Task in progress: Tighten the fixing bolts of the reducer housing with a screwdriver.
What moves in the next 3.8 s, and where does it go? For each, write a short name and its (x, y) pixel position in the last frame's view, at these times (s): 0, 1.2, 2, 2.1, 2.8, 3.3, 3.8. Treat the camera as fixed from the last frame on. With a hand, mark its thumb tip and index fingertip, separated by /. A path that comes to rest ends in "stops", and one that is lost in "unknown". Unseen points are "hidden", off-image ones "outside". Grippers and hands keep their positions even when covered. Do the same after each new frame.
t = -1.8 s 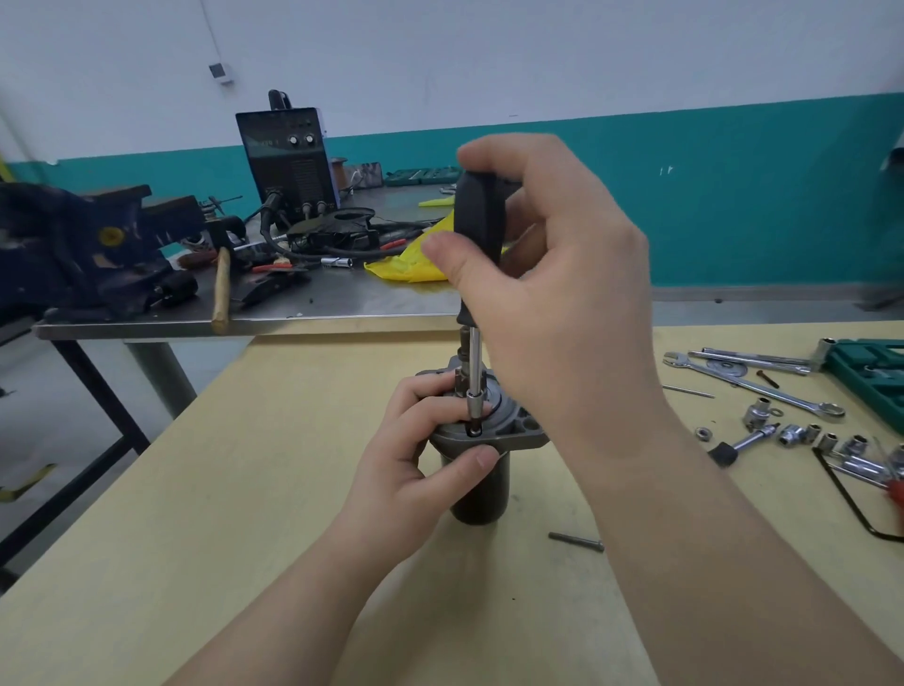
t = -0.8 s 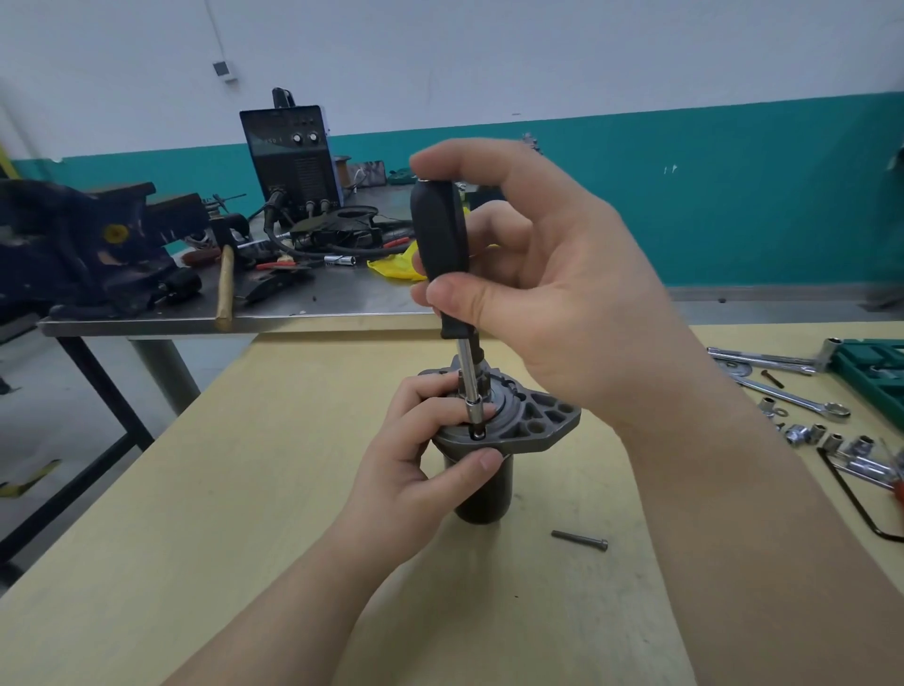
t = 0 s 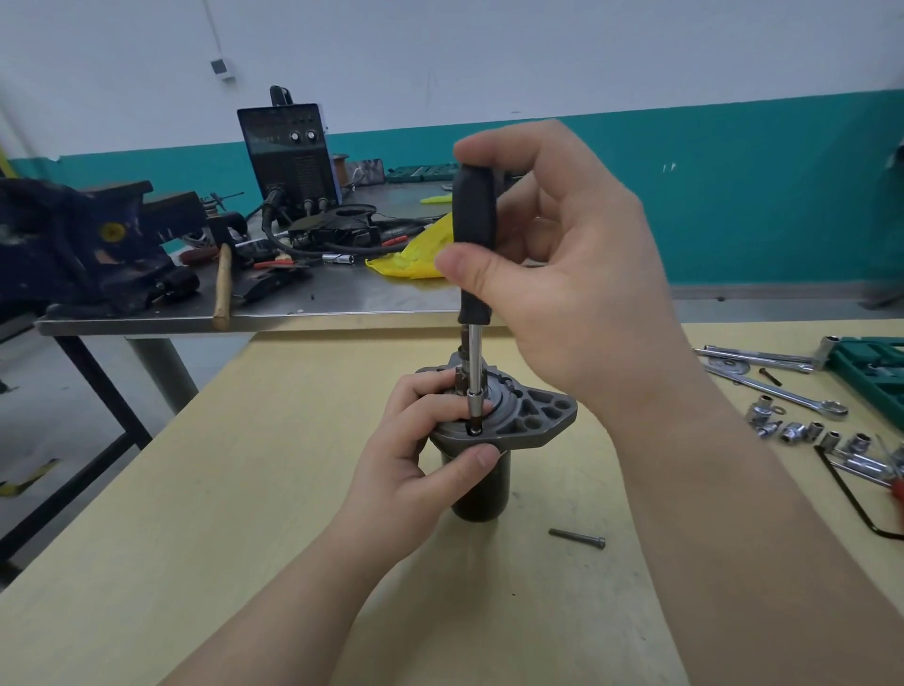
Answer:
black-handled screwdriver: (476, 287) (462, 290) (472, 289) (475, 288) (457, 293) stops
right hand: (438, 251)/(461, 165) (430, 225)/(439, 161) (438, 230)/(455, 160) (435, 221)/(457, 159) (458, 209)/(431, 167) (473, 215)/(455, 161) (458, 211)/(443, 160)

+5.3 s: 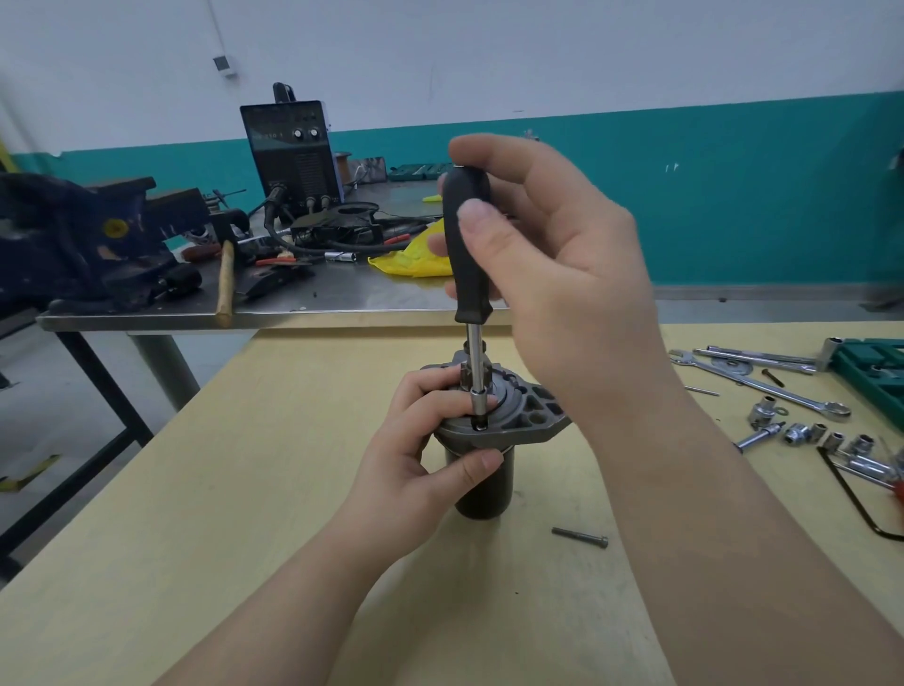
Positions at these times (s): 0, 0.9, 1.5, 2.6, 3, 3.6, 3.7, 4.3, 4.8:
right hand: (466, 214)/(455, 158) (482, 196)/(455, 155) (461, 213)/(443, 162) (478, 210)/(457, 154) (496, 196)/(449, 160) (486, 203)/(448, 147) (457, 214)/(451, 152) (440, 228)/(458, 166) (453, 237)/(455, 160)

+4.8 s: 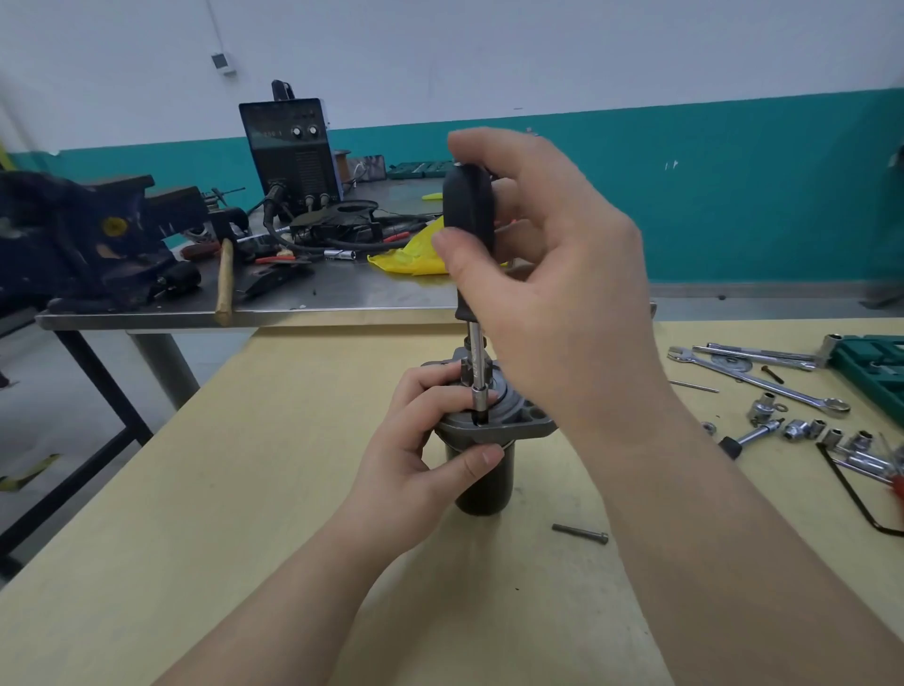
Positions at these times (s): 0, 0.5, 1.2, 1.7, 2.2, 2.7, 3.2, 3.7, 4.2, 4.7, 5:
right hand: (452, 234)/(454, 157) (447, 223)/(464, 154) (478, 196)/(459, 162) (474, 211)/(449, 158) (471, 206)/(446, 156) (474, 210)/(463, 161) (467, 212)/(470, 159) (455, 210)/(460, 142) (444, 226)/(455, 150) (440, 227)/(450, 156) (460, 215)/(451, 156)

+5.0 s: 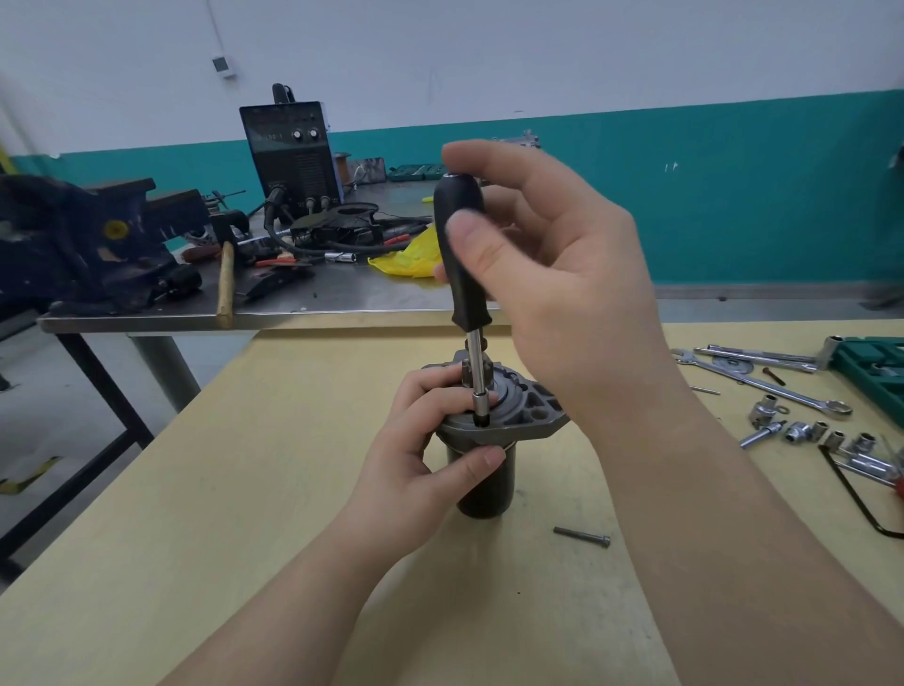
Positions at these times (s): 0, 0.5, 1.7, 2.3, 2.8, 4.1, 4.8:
left hand: (496, 444)/(495, 395) (495, 444)/(495, 396) (495, 445)/(493, 398) (488, 465)/(493, 393) (489, 463)/(492, 394) (489, 445)/(492, 398) (489, 447)/(493, 402)
right hand: (462, 218)/(453, 160) (465, 213)/(459, 162) (470, 205)/(453, 165) (465, 233)/(445, 171) (499, 212)/(455, 163) (469, 214)/(441, 166) (454, 228)/(454, 160)

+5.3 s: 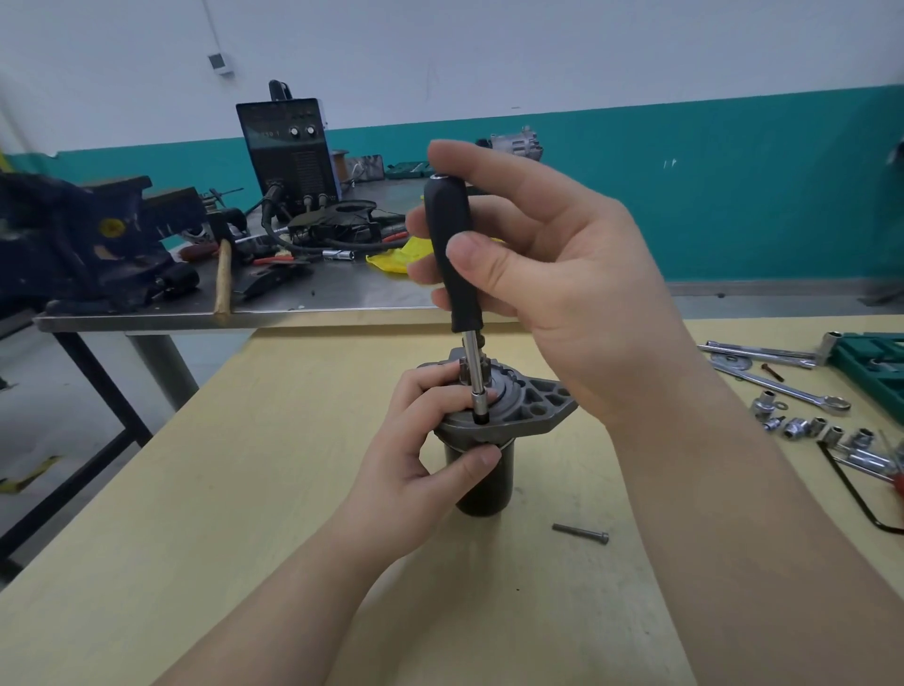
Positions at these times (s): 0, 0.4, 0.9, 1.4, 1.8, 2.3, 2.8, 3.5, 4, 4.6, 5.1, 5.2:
black-handled screwdriver: (462, 291) (481, 289) (478, 288) (477, 287) (476, 289) (469, 288) (475, 288) (479, 291) (484, 289) (481, 290) stops
left hand: (489, 444)/(492, 394) (491, 445)/(492, 399) (490, 445)/(490, 400) (488, 443)/(490, 399) (489, 445)/(490, 403) (490, 444)/(491, 398) (491, 446)/(492, 402) (492, 446)/(493, 405) (493, 465)/(491, 394) (484, 464)/(490, 399) stops
right hand: (460, 244)/(442, 162) (455, 249)/(460, 156) (455, 219)/(463, 159) (464, 221)/(461, 151) (455, 205)/(454, 157) (447, 213)/(447, 163) (440, 227)/(451, 163) (446, 224)/(460, 170) (458, 217)/(467, 162) (446, 221)/(462, 166) (445, 229)/(461, 170) (436, 226)/(452, 169)

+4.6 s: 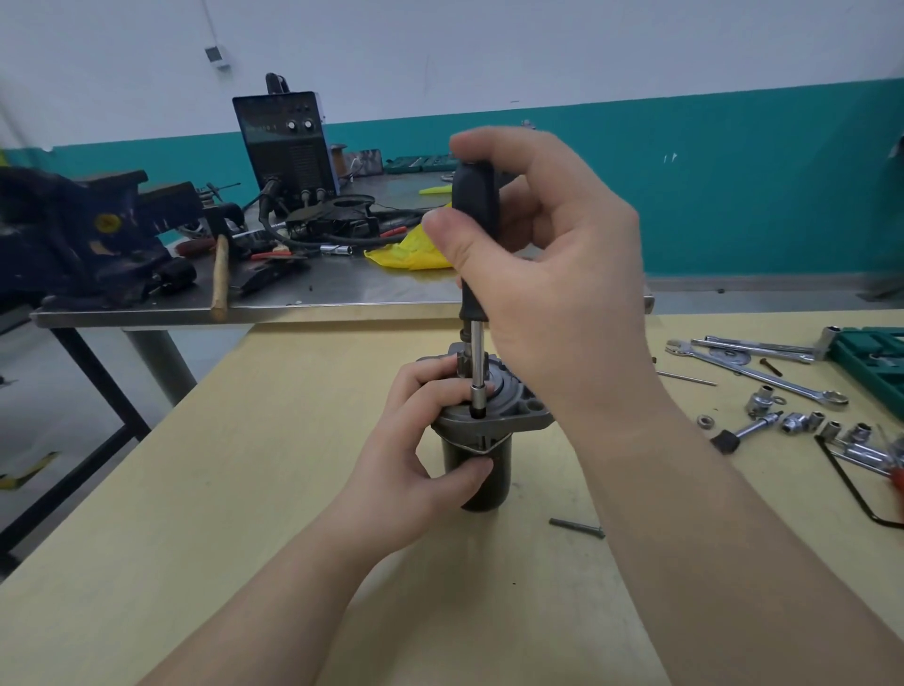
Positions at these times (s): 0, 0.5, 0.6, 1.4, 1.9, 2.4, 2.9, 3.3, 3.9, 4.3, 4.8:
black-handled screwdriver: (476, 283) (477, 285) (472, 285) (466, 284) (480, 285) (461, 287) (470, 287) (461, 293) (469, 286) (468, 284) (475, 286)
left hand: (480, 458)/(487, 393) (479, 461)/(489, 392) (480, 461)/(490, 393) (488, 460)/(489, 385) (484, 462)/(489, 397) (486, 458)/(492, 386) (490, 458)/(492, 395) (494, 443)/(492, 390) stops
right hand: (440, 212)/(456, 156) (438, 221)/(455, 160) (430, 218)/(446, 160) (472, 198)/(446, 156) (456, 210)/(462, 162) (451, 217)/(440, 158) (432, 221)/(441, 158) (458, 240)/(430, 161) (452, 210)/(443, 148) (442, 214)/(446, 157) (427, 237)/(461, 194)

